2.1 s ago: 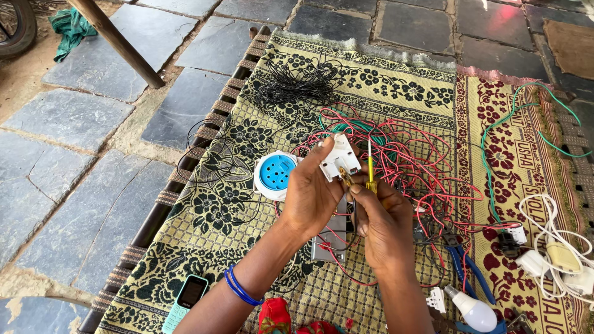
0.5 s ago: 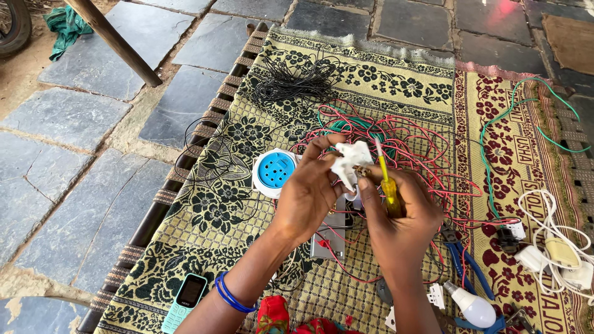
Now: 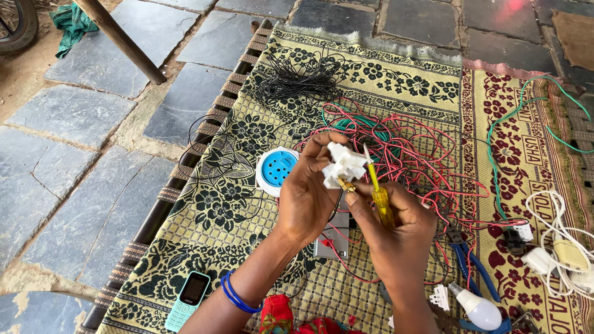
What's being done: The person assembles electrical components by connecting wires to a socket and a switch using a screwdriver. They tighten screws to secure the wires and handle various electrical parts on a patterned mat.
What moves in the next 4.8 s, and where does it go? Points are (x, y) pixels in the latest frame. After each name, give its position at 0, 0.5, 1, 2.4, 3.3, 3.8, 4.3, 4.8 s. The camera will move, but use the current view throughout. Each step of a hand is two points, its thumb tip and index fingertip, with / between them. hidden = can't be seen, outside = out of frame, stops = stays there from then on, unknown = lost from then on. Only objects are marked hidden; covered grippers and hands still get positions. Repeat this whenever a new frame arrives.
white plastic socket body: (344, 165) (347, 172) (349, 177) (355, 167) (366, 169) (344, 166) (354, 167) (360, 170)
yellow screwdriver: (377, 188) (372, 192) (360, 195) (370, 195) (368, 195) (379, 196) (365, 212) (354, 196)
brass terminal with black wire: (345, 185) (345, 189) hidden (345, 184) (335, 176) (330, 172) (341, 176) (345, 179)
left hand: (327, 163)/(341, 141) (332, 160)/(347, 155) (334, 162)/(348, 159) (338, 155)/(367, 152) (342, 154)/(357, 153) (328, 141)/(350, 140) (338, 137)/(351, 149) (341, 139)/(357, 148)
right hand: (354, 195)/(359, 188) (349, 197)/(356, 191) (344, 198)/(352, 196) (350, 193)/(360, 182) (354, 190)/(363, 188) (373, 207)/(372, 182) (361, 218)/(360, 192) (362, 230)/(360, 197)

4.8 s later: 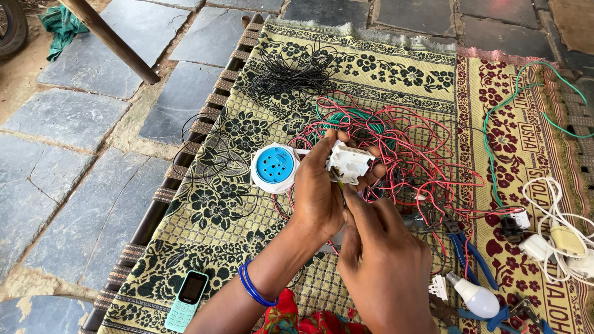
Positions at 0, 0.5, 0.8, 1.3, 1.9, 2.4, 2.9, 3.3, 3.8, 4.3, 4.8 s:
white plastic socket body: (350, 163) (357, 165) (354, 163) (355, 167) (344, 155) (348, 142) (343, 142) (316, 153) (323, 160) (316, 162) (317, 161)
yellow screwdriver: (343, 190) (348, 191) (346, 190) (349, 196) (353, 202) (348, 194) (351, 187) (352, 203) (339, 205) (333, 209) (335, 191)
brass terminal with black wire: (335, 173) (342, 174) (338, 172) hidden hidden (335, 157) (330, 152) (305, 152) (313, 159) (309, 164) (314, 167)
left hand: (330, 132)/(347, 141) (334, 134)/(353, 143) (331, 133)/(349, 140) (333, 138)/(348, 146) (326, 125)/(339, 135) (331, 114)/(345, 123) (328, 127)/(346, 120) (305, 106)/(324, 131) (319, 113)/(333, 136) (309, 117)/(326, 141) (296, 118)/(323, 145)
right hand: (352, 224)/(349, 191) (357, 223)/(355, 191) (356, 224)/(353, 190) (344, 235)/(345, 200) (346, 218)/(339, 185) (346, 195)/(347, 170) (356, 191)/(348, 169) (344, 208)/(341, 183) (339, 214)/(332, 184) (331, 223)/(329, 200) (311, 194)/(318, 179)

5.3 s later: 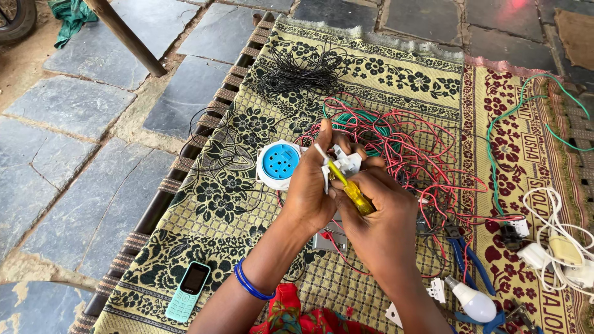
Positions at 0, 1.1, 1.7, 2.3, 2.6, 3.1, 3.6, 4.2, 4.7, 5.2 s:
white plastic socket body: (342, 165) (331, 164) (297, 151) (281, 155) (265, 171) (244, 193) stops
yellow screwdriver: (346, 183) (363, 198) (351, 279) (404, 232) (396, 207) (382, 194) (526, 244) (549, 246) (390, 189) (393, 190)
brass terminal with black wire: hidden hidden hidden hidden (364, 217) (354, 204) (328, 175) (343, 170) (369, 184) (370, 188)
tangled red wire: (410, 156) (410, 156) (410, 156) (391, 157) (393, 155) (391, 155) (413, 163) (402, 157) (396, 154) (396, 154)
left hand: (319, 120)/(345, 151) (306, 116)/(336, 142) (274, 118)/(300, 135) (275, 126)/(287, 140) (277, 168)/(267, 168) (319, 197)/(316, 175) (324, 181)/(330, 182) (332, 173)/(336, 165) (354, 192)/(361, 180) (349, 198)/(362, 184)
right hand: (338, 191)/(343, 180) (342, 194)/(351, 183) (345, 280)/(349, 261) (387, 240)/(386, 234) (380, 216)/(377, 211) (365, 200)/(363, 195) (499, 230)/(499, 231) (534, 235)/(533, 239) (367, 192)/(374, 181) (373, 195)/(377, 185)

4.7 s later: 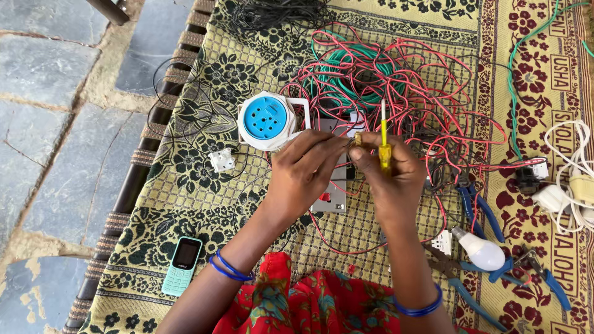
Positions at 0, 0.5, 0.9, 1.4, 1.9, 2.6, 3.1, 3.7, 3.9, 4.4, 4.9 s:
yellow screwdriver: (384, 144) (383, 147) (375, 155) (369, 151) (364, 158) (361, 145) (362, 152) (376, 174) (366, 179) (359, 177) (353, 174)
brass terminal with black wire: (357, 140) (357, 147) (350, 160) (339, 151) (340, 157) (349, 165) (343, 162) (278, 149) (263, 146) (271, 107) (278, 115)
left hand: (338, 152)/(345, 138) (331, 161)/(344, 144) (333, 167)/(351, 150) (329, 168)/(342, 153) (332, 163)/(334, 150) (333, 170)/(342, 159) (333, 166)/(337, 153) (270, 150)/(274, 147) (253, 149)/(258, 144) (262, 107)/(269, 105) (268, 116)/(271, 107)
right hand: (356, 150)/(364, 135) (362, 154)/(367, 141) (354, 165)/(358, 151) (356, 164)/(361, 154) (347, 166)/(348, 149) (364, 159)/(354, 160) (352, 161)/(353, 160) (367, 182)/(366, 180) (356, 186)/(355, 184) (352, 185)/(350, 185) (346, 184)/(345, 183)

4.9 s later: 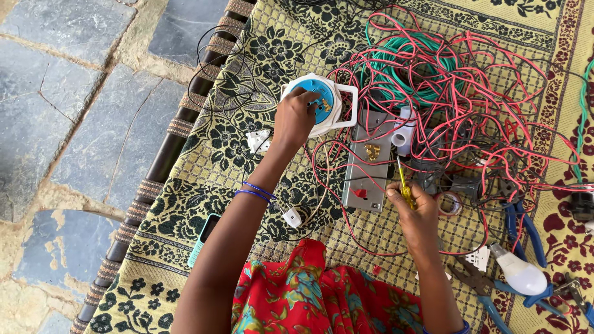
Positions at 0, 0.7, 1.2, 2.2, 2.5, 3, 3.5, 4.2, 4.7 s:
yellow screwdriver: (404, 184) (410, 188) (416, 208) (407, 229) stops
brass terminal with red wire: (372, 150) (372, 150) (384, 157) (411, 173) (408, 172) (404, 175) (402, 169) (385, 155) (380, 158)
small brass contact clip: (373, 155) (373, 155) (386, 161) (417, 177) (415, 176) (410, 179) (408, 179) (396, 160) hidden
left hand: (313, 105)/(319, 96) (316, 113)/(319, 98) (370, 156)/(379, 151) (407, 182)/(418, 163) (397, 173)/(404, 157) (391, 168)/(397, 159) (388, 165)/(391, 154) (375, 158)/(381, 145) (374, 159)/(380, 143)
right hand: (390, 190)/(389, 189) (403, 192)/(400, 193) (408, 216)/(419, 210) (412, 184)/(419, 165) (411, 185)/(416, 170) (403, 187)/(414, 177) (403, 187)/(415, 175) (380, 161)/(383, 144) (397, 160)/(395, 149)

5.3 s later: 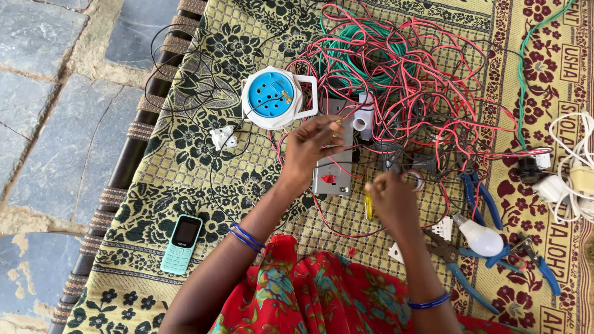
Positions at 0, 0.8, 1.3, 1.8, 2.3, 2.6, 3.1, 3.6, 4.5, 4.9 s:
yellow screwdriver: (368, 202) (369, 122) (355, 93) (348, 89) (357, 89) (364, 91) (370, 94) (364, 96) (370, 88) (383, 81)
brass terminal with red wire: (334, 127) (332, 98) (331, 75) (321, 77) (334, 78) (337, 80) (340, 80) (342, 79) (344, 81) (347, 83)
left hand: (334, 125)/(339, 120) (324, 102)/(333, 92) (326, 78)/(333, 71) (325, 79)/(332, 71) (327, 81)/(335, 72) (331, 81)/(339, 70) (333, 83)/(343, 72) (335, 82)/(345, 72) (340, 84)/(347, 76) (338, 86)/(347, 76)
right hand: (366, 184)/(376, 183) (364, 124)/(370, 112) (355, 102)/(355, 79) (353, 99)/(350, 79) (359, 93)/(357, 80) (367, 99)/(365, 87) (369, 98)/(373, 86) (370, 103)/(370, 89) (384, 99)/(379, 86) (355, 86)/(357, 89)

